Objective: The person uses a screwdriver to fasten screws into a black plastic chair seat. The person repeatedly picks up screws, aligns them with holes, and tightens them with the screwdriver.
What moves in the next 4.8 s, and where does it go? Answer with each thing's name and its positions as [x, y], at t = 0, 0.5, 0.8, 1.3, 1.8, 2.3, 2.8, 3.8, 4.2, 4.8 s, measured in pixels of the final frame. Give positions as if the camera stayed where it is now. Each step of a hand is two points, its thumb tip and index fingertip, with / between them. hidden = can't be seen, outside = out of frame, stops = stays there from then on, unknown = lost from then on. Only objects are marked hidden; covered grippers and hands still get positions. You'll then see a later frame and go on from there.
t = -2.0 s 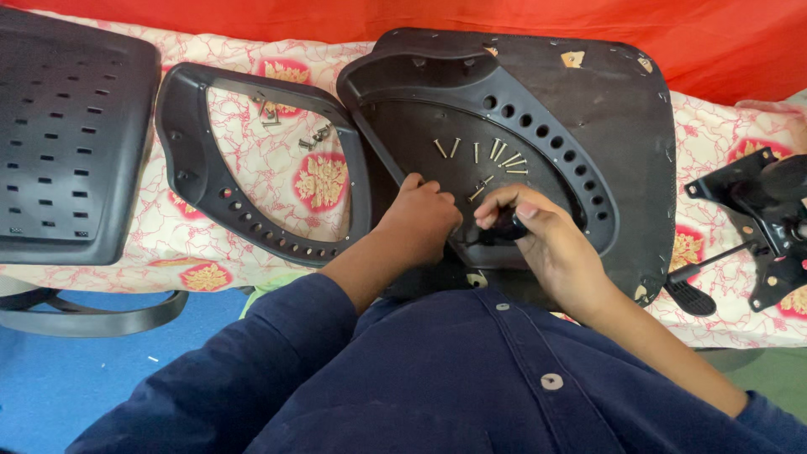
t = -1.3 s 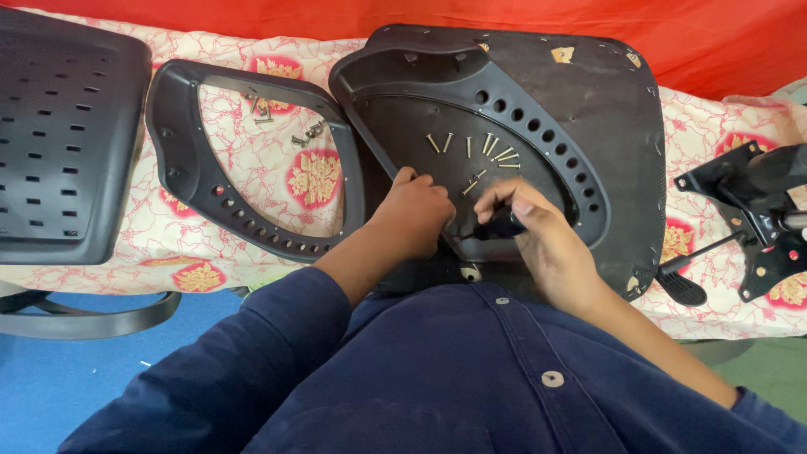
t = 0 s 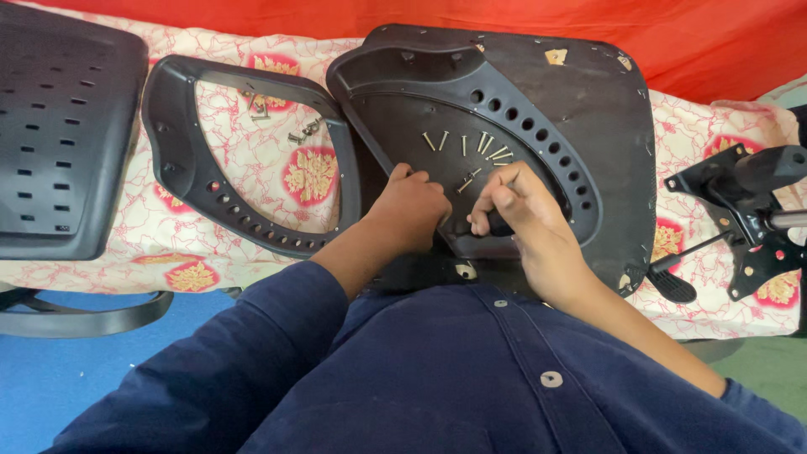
black-handled screwdriver: [496, 224] [494, 228] [499, 210] [477, 206] [455, 229] [485, 214] [479, 223] [475, 221] [468, 231] [470, 232]
left hand: [421, 233]/[431, 231] [418, 228]/[430, 225] [421, 225]/[430, 224] [422, 228]/[429, 227] [428, 229]/[432, 219] [425, 234]/[434, 229] [426, 237]/[435, 226] [424, 268]/[446, 236] [427, 269]/[453, 238] [428, 265]/[456, 235]
right hand: [503, 191]/[489, 203] [490, 208]/[513, 213] [539, 188]/[498, 188] [479, 175]/[480, 186] [459, 214]/[438, 225] [491, 191]/[478, 192] [481, 209]/[494, 215] [472, 199]/[474, 208] [467, 215]/[464, 227] [465, 214]/[463, 226]

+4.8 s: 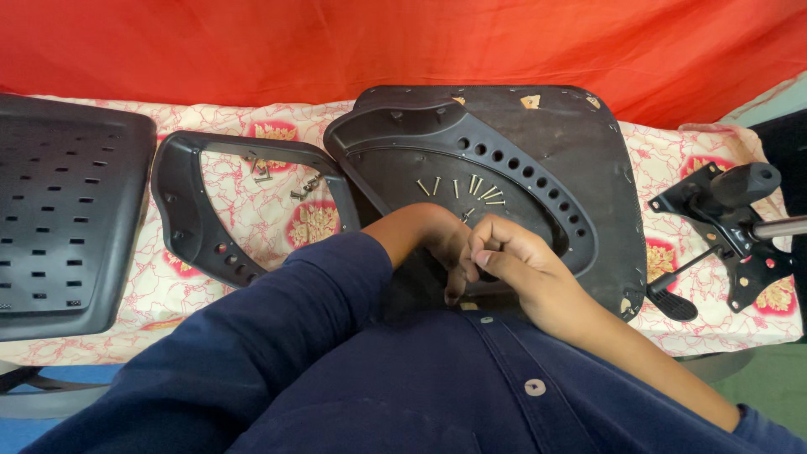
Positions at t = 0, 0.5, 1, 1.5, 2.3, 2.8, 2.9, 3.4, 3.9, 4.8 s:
black-handled screwdriver: [484, 269] [491, 257] [485, 245] [531, 227] [532, 184] [553, 172] [568, 163] [553, 172] [570, 168] [562, 173]
black plastic loop armrest: [462, 193] [464, 191] [463, 192] [460, 187] [461, 190] [481, 201] stops
left hand: [447, 302]/[471, 270] [450, 302]/[477, 274] [451, 303]/[459, 278] [450, 301]/[486, 242] [405, 247]/[409, 221] [452, 267]/[450, 237] [458, 247]/[457, 220] [451, 164]/[461, 168] [451, 178]/[448, 172] [448, 193]/[448, 183]
right hand: [478, 252]/[478, 264] [472, 251]/[483, 251] [491, 239]/[463, 242] [550, 200]/[542, 193] [540, 186]/[546, 168] [621, 150]/[596, 161] [671, 139]/[627, 170] [653, 168]/[606, 179] [683, 145]/[632, 173] [666, 145]/[618, 171]

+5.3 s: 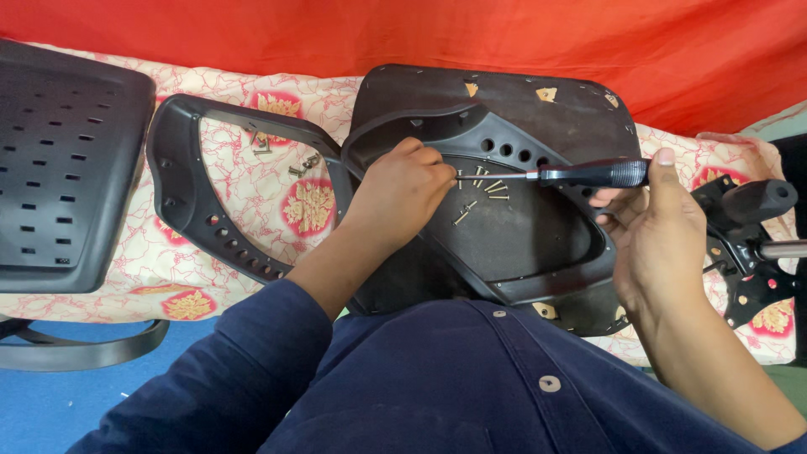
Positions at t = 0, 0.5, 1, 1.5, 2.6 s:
black-handled screwdriver: [562, 175] [553, 179] [563, 173] [549, 139] [492, 112]
black plastic loop armrest: [482, 203] [482, 203] [488, 204] [522, 213] [519, 209]
left hand: [450, 187]/[448, 180] [440, 190]/[436, 145] [368, 158]/[382, 135] [428, 185]/[428, 151] [461, 194]/[448, 167]
right hand: [670, 151]/[625, 179] [658, 155]/[609, 185] [659, 153]/[630, 178] [581, 112]/[588, 128] [493, 85]/[524, 90]

